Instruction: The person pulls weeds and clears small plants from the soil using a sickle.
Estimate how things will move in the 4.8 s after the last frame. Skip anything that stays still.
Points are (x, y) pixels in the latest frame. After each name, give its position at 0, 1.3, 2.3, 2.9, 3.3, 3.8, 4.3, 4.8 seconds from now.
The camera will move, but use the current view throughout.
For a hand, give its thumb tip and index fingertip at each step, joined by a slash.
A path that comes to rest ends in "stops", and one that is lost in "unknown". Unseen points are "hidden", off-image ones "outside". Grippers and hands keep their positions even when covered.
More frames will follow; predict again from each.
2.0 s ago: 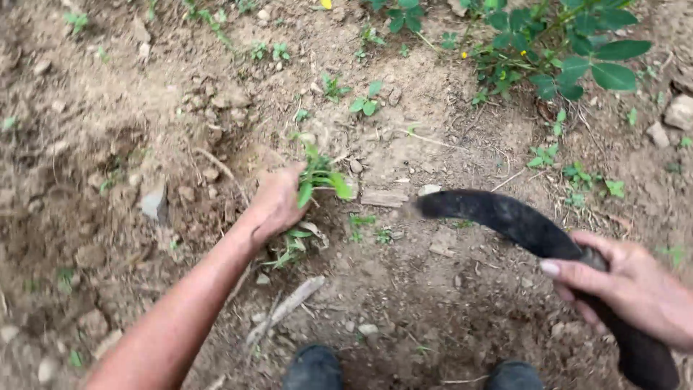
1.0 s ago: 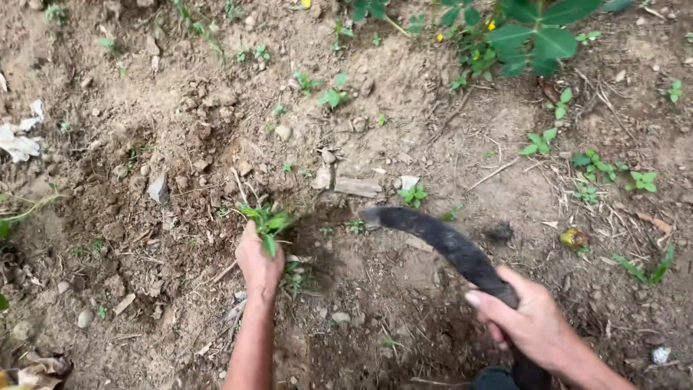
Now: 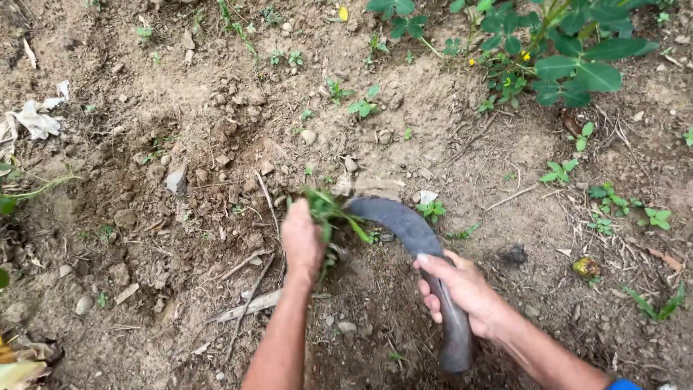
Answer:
curved black sickle: (427, 251) (473, 289) (539, 286) (631, 364) (562, 325) (629, 383) (580, 343) outside
large bunch of green weeds: (327, 219) (385, 246) (441, 220) (404, 247) (457, 246) (440, 252) (457, 250) (540, 280)
left hand: (308, 220)/(315, 203) (364, 240)/(371, 227) (418, 223)/(424, 208) (396, 224)/(404, 229) (427, 240)/(438, 233) (430, 231)/(443, 231) (467, 245)/(461, 255) (531, 260)/(546, 265)
right hand: (421, 259)/(419, 266) (463, 300)/(465, 300) (531, 292)/(525, 296) outside (552, 329)/(546, 328) outside (579, 353)/(570, 353) outside

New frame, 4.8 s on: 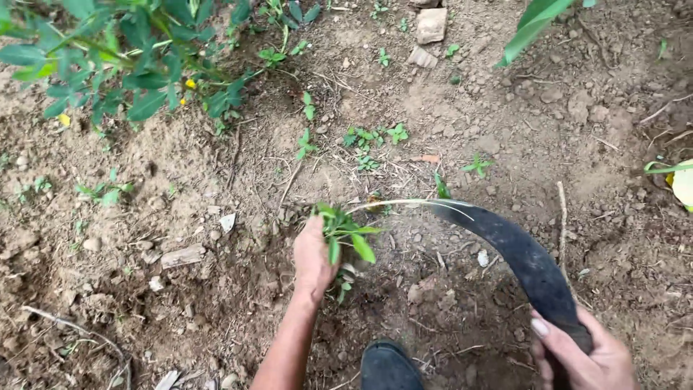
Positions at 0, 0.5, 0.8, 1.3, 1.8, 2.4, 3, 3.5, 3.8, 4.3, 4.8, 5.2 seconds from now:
curved black sickle: (544, 284) (475, 261) (441, 301) (556, 321) (509, 301) (538, 324) (580, 328) (535, 255) (523, 268) (465, 189) (405, 151) (439, 154)
large bunch of green weeds: (341, 236) (402, 213) (328, 224) (440, 211) (455, 218) (445, 223) (420, 179) (475, 177) (433, 219) (267, 138) (340, 179) (312, 177)
left hand: (325, 226)/(338, 222) (380, 208)/(381, 203) (326, 221)/(317, 223) (431, 211)/(429, 200) (439, 223)/(442, 213) (447, 216)/(443, 217) (427, 194)/(419, 178) (459, 157)/(460, 153) (426, 216)/(428, 213) (273, 148)/(270, 147) (309, 197)/(308, 148) (295, 184)/(293, 169)
right hand: (540, 327)/(536, 313) (466, 270)/(466, 269) (444, 337)/(453, 331) (543, 355)/(548, 351) (494, 314)/(493, 313) (517, 346)/(528, 346) (553, 351)/(556, 348) (525, 260)/(516, 261) (505, 285)/(510, 286) (457, 209)/(471, 207) (403, 169)/(427, 162) (426, 175)/(456, 144)

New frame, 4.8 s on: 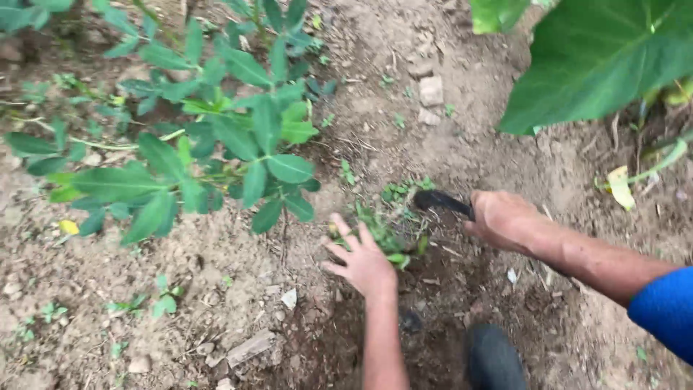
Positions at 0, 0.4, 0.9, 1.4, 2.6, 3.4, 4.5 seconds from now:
curved black sickle: (460, 208) (483, 206) (499, 231) (655, 221) (625, 161) (609, 173) (535, 221)
large bunch of green weeds: (388, 236) (363, 240) (410, 191) (491, 172) (547, 172) stops
left hand: (363, 259)/(352, 213) (348, 249)/(346, 236) (428, 191)/(437, 177) (519, 176)/(515, 158) (567, 113)/(580, 106) (559, 120)/(561, 117) (387, 225)/(384, 221)
right hand: (465, 225)/(480, 215) (481, 225)/(492, 195) (511, 258)/(514, 248) (643, 235)/(633, 232) (622, 172)/(615, 176) (591, 199)/(593, 195) (540, 257)/(540, 241)

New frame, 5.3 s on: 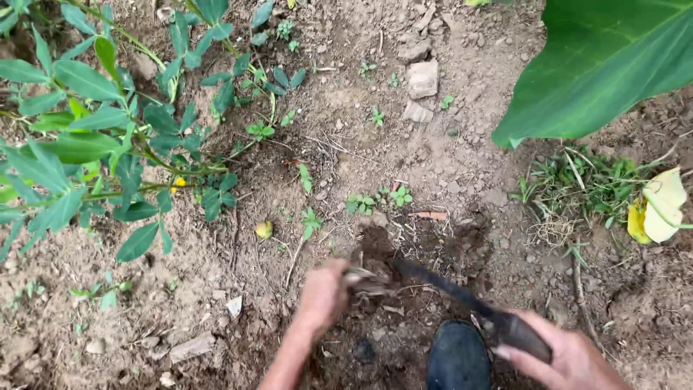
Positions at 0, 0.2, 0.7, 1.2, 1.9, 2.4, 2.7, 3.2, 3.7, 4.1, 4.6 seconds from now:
curved black sickle: (471, 301) (507, 269) (387, 273) (379, 249) (396, 214) (438, 228) (496, 272) (440, 255) (500, 261) (488, 245) (502, 255)
small handful of weed seedlings: (357, 280) (287, 251) (312, 230) (306, 213) (319, 178) (299, 200) (335, 197) (361, 207) (388, 199) (400, 192) (353, 205)
left hand: (346, 276)/(350, 277) (280, 243)/(285, 247) (308, 237)/(305, 233) (304, 220)/(291, 210) (316, 187)/(304, 168) (297, 204)/(298, 204) (352, 208)/(339, 203) (347, 215)/(354, 205) (382, 199)/(378, 198) (388, 198)/(386, 192) (347, 192)/(351, 185)
right hand: (505, 355)/(503, 320) (502, 319)/(509, 310) (403, 304)/(408, 284) (374, 265)/(382, 267) (389, 234)/(401, 239) (435, 259)/(440, 255) (497, 312)/(504, 302) (431, 286)/(435, 287) (498, 292)/(508, 295) (483, 268)/(476, 267) (494, 295)/(495, 286)

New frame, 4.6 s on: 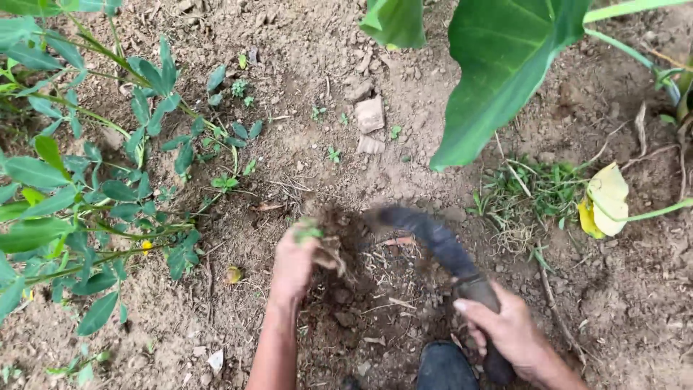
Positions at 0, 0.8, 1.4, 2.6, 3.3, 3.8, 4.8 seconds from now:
curved black sickle: (460, 265) (488, 222) (486, 218) (382, 156) (410, 159) (430, 206) (457, 257)
small handful of weed seedlings: (314, 238) (420, 141) (325, 169) (324, 118) (351, 125) (330, 188) (487, 181)
left hand: (305, 227)/(311, 219) (408, 144)/(404, 135) (323, 168)/(326, 170) (314, 121)/(314, 117) (339, 123)/(343, 109) (337, 188)/(325, 183) (474, 176)/(466, 162)
right hand: (457, 307)/(460, 297) (482, 211)/(476, 216) (477, 251)/(484, 251) (372, 180)/(381, 181) (397, 182)/(405, 180) (421, 235)/(423, 235) (449, 290)/(451, 287)

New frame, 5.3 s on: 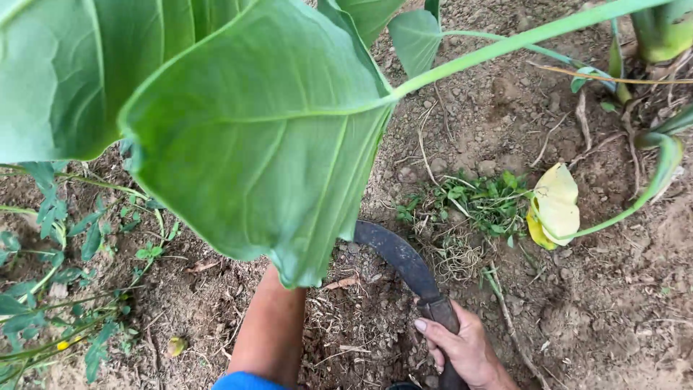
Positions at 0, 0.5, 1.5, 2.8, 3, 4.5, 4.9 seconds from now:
curved black sickle: (426, 288) (416, 269) (190, 365) (92, 318) (100, 327) (205, 346) (197, 350)
left hand: (321, 195)/(311, 181) (256, 269)/(254, 264) (159, 352)/(156, 345) (132, 339)/(137, 327) (122, 349)/(128, 331) (120, 330)/(119, 321) (115, 337)/(112, 333)
right hand: (420, 324)/(421, 315) (421, 313)/(418, 293) outside/(211, 364) (100, 365)/(117, 345) (106, 378)/(129, 358) (206, 389)/(224, 373) outside/(213, 378)

